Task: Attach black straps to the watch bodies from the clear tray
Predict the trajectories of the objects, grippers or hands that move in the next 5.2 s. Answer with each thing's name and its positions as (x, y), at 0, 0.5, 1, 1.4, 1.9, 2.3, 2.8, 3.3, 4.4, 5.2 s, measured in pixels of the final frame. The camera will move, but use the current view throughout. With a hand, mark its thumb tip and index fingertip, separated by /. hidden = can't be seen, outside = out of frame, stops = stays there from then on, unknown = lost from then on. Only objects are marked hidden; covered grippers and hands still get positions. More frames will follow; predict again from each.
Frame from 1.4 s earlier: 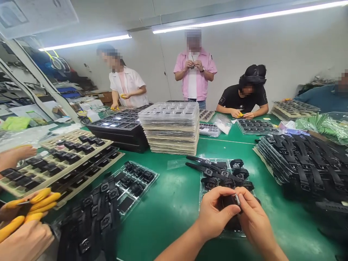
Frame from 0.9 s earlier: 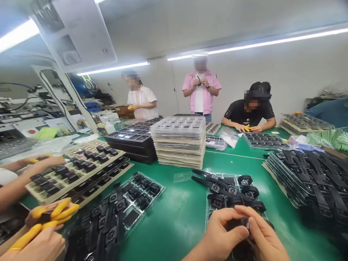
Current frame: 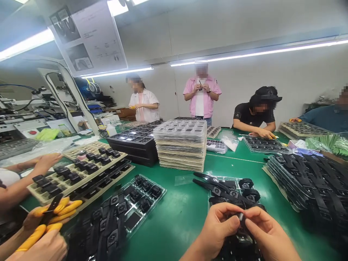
black smartwatch with strap: (240, 231) (245, 234) (244, 242) (250, 245) (249, 239) (250, 239) (254, 232) (254, 223) (247, 223) (255, 230)
left hand: (242, 223)/(244, 216) (249, 228)/(248, 217) (250, 232)/(254, 231) (252, 227)/(259, 243) (249, 226)/(257, 241) (248, 226)/(257, 240) (258, 233)/(258, 233) (248, 226)/(252, 215) (245, 215)/(241, 218) (249, 230)/(249, 217)
right hand: (245, 222)/(244, 219) (247, 218)/(248, 214) (246, 221)/(242, 225) (250, 190)/(250, 198) (250, 183)/(250, 189) (249, 182)/(249, 189) (254, 184)/(253, 188) (255, 211)/(250, 219) (248, 232)/(242, 210) (257, 221)/(257, 219)

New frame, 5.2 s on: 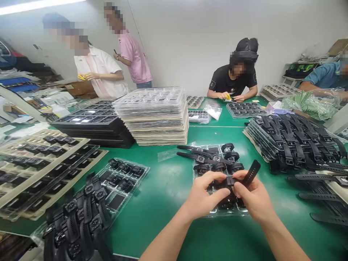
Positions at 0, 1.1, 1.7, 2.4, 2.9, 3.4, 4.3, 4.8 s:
black smartwatch with strap: (232, 188) (235, 192) (230, 192) (234, 187) (230, 188) (231, 179) (226, 181) (228, 184)
left hand: (226, 190)/(227, 180) (231, 194)/(233, 187) (229, 192)/(231, 185) (232, 192)/(229, 180) (230, 189)/(228, 179) (233, 183)/(226, 170) (227, 181)/(225, 175) (229, 184)/(228, 178)
right hand: (234, 181)/(234, 179) (243, 185)/(237, 186) (236, 188)/(229, 187) (241, 184)/(240, 179) (236, 186)/(232, 184) (237, 175)/(235, 171) (232, 182)/(229, 180) (229, 182)/(223, 175)

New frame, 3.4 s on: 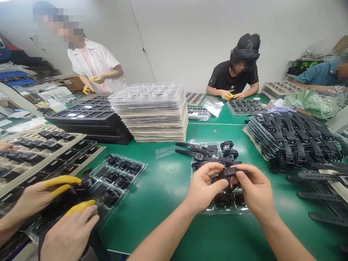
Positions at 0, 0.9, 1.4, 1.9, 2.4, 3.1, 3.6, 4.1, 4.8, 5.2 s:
black smartwatch with strap: (229, 178) (223, 180) (226, 183) (231, 196) (233, 194) (219, 142) (211, 147) stops
black smartwatch with strap: (215, 156) (215, 156) (215, 156) (215, 156) (215, 156) (215, 156) (215, 156) (223, 159) (245, 168) (226, 193)
left hand: (231, 182)/(224, 168) (224, 180)/(222, 174) (226, 183)/(226, 176) (226, 187)/(231, 187) (221, 186)/(226, 187) (220, 183)/(226, 183) (224, 190)/(227, 194) (224, 190)/(228, 194) (220, 178)/(225, 183) (226, 182)/(226, 189)
right hand: (235, 174)/(233, 169) (230, 181)/(227, 179) (227, 181)/(221, 173) (225, 182)/(223, 184) (224, 187)/(222, 185) (217, 144)/(216, 142) (208, 146)/(209, 144) unknown

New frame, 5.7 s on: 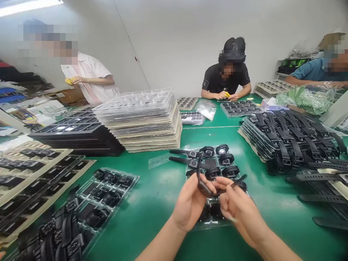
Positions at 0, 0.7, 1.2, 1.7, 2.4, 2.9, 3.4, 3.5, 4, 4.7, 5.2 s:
black smartwatch with strap: (207, 190) (226, 201) (218, 197) (221, 195) (222, 202) (220, 200) (230, 218) (229, 218) (232, 212) (230, 196) (227, 192)
left hand: (200, 177)/(205, 182) (227, 206)/(226, 193) (223, 198)/(225, 185) (215, 190)/(223, 184) (225, 200)/(229, 187) (224, 197)/(233, 193) (231, 200)/(241, 216) (232, 202)/(241, 216) (230, 201)/(240, 218) (224, 202)/(232, 198) (218, 199)/(228, 195)
right hand: (224, 185)/(215, 183) (223, 189)/(234, 209) (231, 187)/(232, 199) (228, 184)/(226, 201) (227, 184)/(226, 200) (223, 186)/(215, 189) (233, 175)/(232, 186) (234, 173)/(235, 183) (241, 169)/(240, 178) (238, 179)/(233, 175) (230, 184)/(225, 185)

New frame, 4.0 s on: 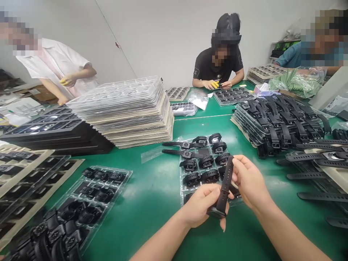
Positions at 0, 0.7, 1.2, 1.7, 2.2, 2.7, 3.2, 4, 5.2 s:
black smartwatch with strap: (222, 197) (220, 182) (218, 179) (208, 184) (207, 182) (215, 184) (216, 184) (216, 186) (212, 185)
left hand: (220, 187)/(231, 202) (215, 189)/(223, 184) (208, 187)/(218, 182) (206, 183)/(214, 185) (197, 174)/(197, 170) (214, 190)/(210, 171) (212, 186)/(215, 177) (211, 184)/(212, 177) (214, 187)/(211, 179)
right hand: (231, 156)/(231, 165) (227, 166)/(223, 162) (220, 172)/(216, 172) (209, 189)/(201, 172) (211, 190)/(202, 173) (217, 177)/(216, 181) (223, 176)/(222, 156) (225, 180)/(218, 181) (218, 180)/(212, 176)

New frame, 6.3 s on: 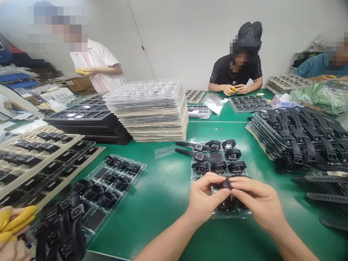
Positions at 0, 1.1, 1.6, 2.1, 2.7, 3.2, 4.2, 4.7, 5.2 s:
black smartwatch with strap: (226, 190) (227, 195) (237, 198) (242, 207) (242, 205) (224, 150) (217, 155) (213, 157) (213, 157)
black smartwatch with strap: (198, 156) (198, 156) (198, 156) (198, 156) (198, 156) (198, 156) (194, 148) (236, 195) (212, 176)
left hand: (231, 192)/(226, 182) (222, 194)/(233, 195) (236, 206)/(223, 206) (238, 208)/(228, 207) (230, 200)/(230, 205) (231, 204)/(233, 203) (235, 206)/(230, 211) (214, 173)/(230, 186) (206, 173)/(213, 166)

